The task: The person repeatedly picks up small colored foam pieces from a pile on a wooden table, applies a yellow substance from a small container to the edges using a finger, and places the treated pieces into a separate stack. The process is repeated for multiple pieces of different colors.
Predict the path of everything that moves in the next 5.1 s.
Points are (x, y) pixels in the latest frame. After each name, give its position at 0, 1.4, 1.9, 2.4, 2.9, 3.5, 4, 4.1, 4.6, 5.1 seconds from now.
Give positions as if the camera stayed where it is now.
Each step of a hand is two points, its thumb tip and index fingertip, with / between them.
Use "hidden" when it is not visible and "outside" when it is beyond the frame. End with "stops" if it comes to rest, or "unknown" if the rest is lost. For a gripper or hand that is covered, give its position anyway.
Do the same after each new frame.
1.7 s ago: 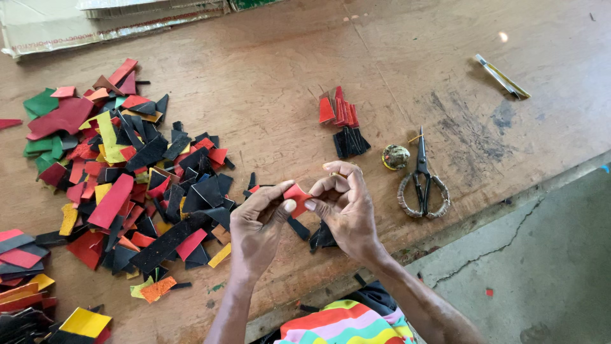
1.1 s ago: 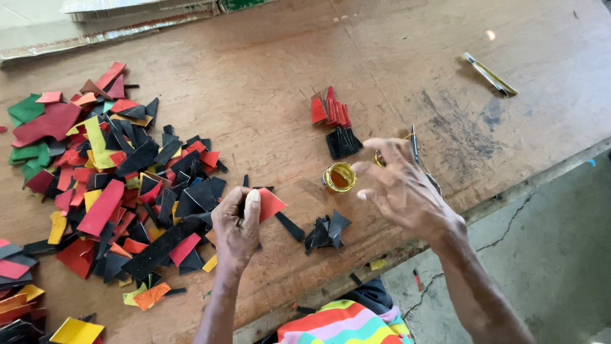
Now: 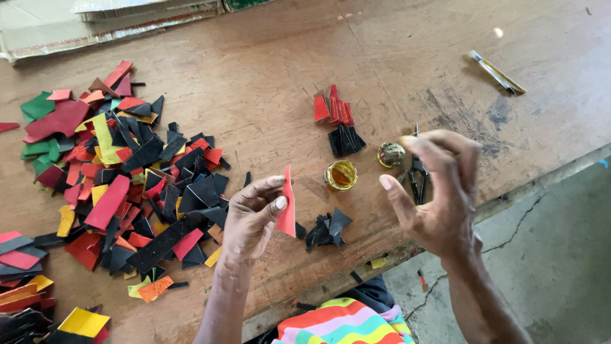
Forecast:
large red triangular foam piece: (287, 205) (288, 199) (285, 196) (289, 202) (291, 194) (304, 193) (293, 189) (293, 187) (301, 185) (303, 186)
left hand: (281, 203)/(278, 181) (284, 212)/(285, 176) (281, 204)/(279, 171) (286, 213)/(284, 178) (282, 190)/(269, 170) (297, 216)/(299, 191) (292, 209)/(286, 179) (288, 205)/(286, 177) (293, 206)/(295, 173) (296, 206)/(300, 172)
right hand: (381, 178)/(398, 144) (319, 256)/(298, 213) (317, 252)/(295, 223) (328, 215)/(300, 195) (293, 232)/(319, 163) (348, 189)/(340, 153) (351, 204)/(340, 182) (354, 201)/(343, 180) (355, 214)/(352, 163) (329, 225)/(316, 167)

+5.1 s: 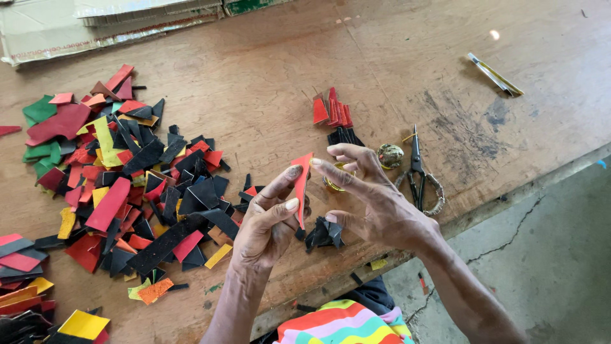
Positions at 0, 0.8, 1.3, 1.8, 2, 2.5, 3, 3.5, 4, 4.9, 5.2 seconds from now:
large red triangular foam piece: (302, 183) (294, 179) (306, 189) (324, 213) (321, 223) (320, 184) (320, 108) (323, 106) (319, 115) stops
left hand: (294, 203)/(298, 170) (287, 199)/(289, 164) (298, 211)/(302, 176) (308, 225)/(304, 219) (313, 225)/(306, 222) (308, 182)/(292, 162) (312, 101)/(301, 85) (314, 105)/(314, 100) (253, 118)/(257, 111) (235, 184)/(241, 175) (254, 176)/(243, 170)
right hand: (327, 223)/(314, 165) (321, 253)/(298, 234) (330, 180)/(321, 142) (349, 172)/(326, 160) (327, 207)/(316, 169) (333, 199)/(353, 129) (405, 177)/(429, 125) (412, 178)/(430, 134) (395, 195)/(410, 151) (345, 201)/(340, 178) (357, 204)/(352, 179)

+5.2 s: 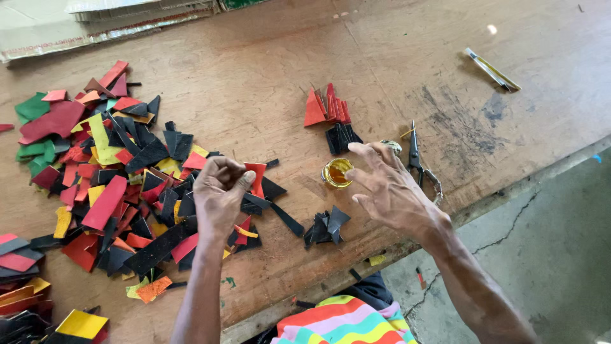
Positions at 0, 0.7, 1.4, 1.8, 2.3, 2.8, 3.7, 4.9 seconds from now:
small red tapered foam piece: (255, 179) (303, 196) (304, 196) (300, 191) (303, 189) (312, 202) (305, 197) (321, 101)
left hand: (253, 174)/(241, 167) (293, 201)/(295, 179) (293, 197)/(295, 177) (290, 195)/(290, 175) (294, 194)/(282, 172) (306, 206)/(296, 176) (297, 199)/(296, 175) (316, 101)/(318, 97)
right hand: (357, 201)/(351, 176) (332, 248)/(322, 183) (330, 249)/(319, 211) (324, 257)/(305, 226) (323, 221)/(353, 142) (327, 208)/(343, 147) (325, 217)/(311, 195) (408, 168)/(418, 129)

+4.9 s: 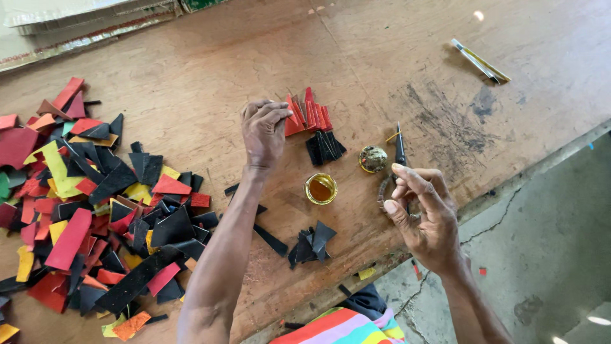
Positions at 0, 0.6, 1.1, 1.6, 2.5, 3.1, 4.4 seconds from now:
short red foam piece: (171, 185) (171, 185) (180, 203) (197, 203) (273, 228) (275, 228) (263, 222)
left hand: (287, 117)/(288, 113) (264, 140)/(278, 117) (182, 215)/(176, 193) (196, 209)/(194, 201) (263, 241)/(263, 221) (265, 237)/(265, 218) (259, 232)/(255, 216)
right hand: (382, 196)/(389, 157) (372, 210)/(373, 177) (335, 231)/(329, 195) (320, 220)/(314, 197) (308, 290)/(296, 218) (306, 286)/(284, 254) (346, 207)/(330, 196)

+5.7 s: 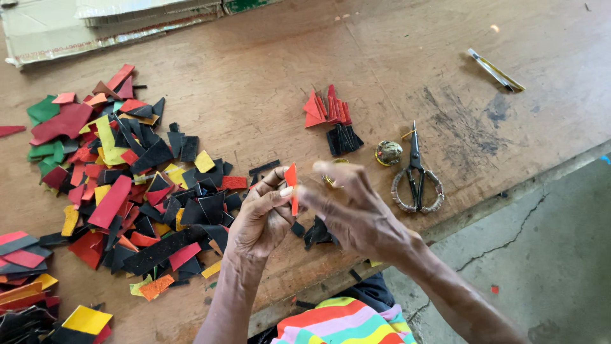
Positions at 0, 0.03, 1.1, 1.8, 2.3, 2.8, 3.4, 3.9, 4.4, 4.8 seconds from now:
short red foam piece: (292, 187) (291, 188) (310, 108) stops
long red rectangular foam piece: (234, 182) (234, 182) (234, 182) (234, 182) (238, 179) (240, 172) (262, 181) (294, 203) (291, 194) (292, 190)
left hand: (286, 191)/(290, 170) (286, 190)/(289, 170) (301, 118)/(305, 110) (292, 111)/(311, 104) (236, 184)/(244, 170) (235, 173)/(234, 159) (257, 179)/(252, 160) (289, 203)/(291, 178) (286, 194)/(286, 169) (287, 189)/(286, 164)
right hand: (324, 221)/(305, 199) (324, 225)/(302, 208) (398, 171)/(403, 137) (395, 180)/(395, 152) (362, 201)/(355, 169) (346, 192)/(336, 169) (364, 185)/(366, 152) (321, 237)/(311, 172) (319, 243)/(298, 196) (314, 242)/(294, 209)

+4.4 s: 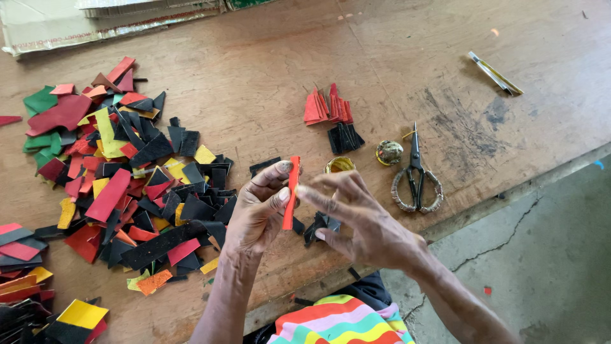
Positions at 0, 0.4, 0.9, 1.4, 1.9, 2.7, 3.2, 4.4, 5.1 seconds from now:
long red rectangular foam piece: (291, 192) (292, 188) (294, 191) (301, 205) (276, 191) (295, 190) (303, 199) (305, 180) (308, 105)
left hand: (286, 192)/(286, 167) (288, 187)/(286, 162) (289, 190)/(290, 164) (297, 203)/(299, 176) (266, 199)/(262, 182) (288, 191)/(291, 175) (297, 198)/(305, 180) (301, 188)/(300, 174) (303, 110)/(307, 105)
right hand: (319, 241)/(300, 193) (313, 240)/(295, 207) (321, 227)/(310, 189) (332, 183)/(315, 154) (350, 203)/(333, 172) (341, 224)/(338, 166) (324, 233)/(312, 165) (350, 151)/(347, 107) (395, 177)/(397, 149)

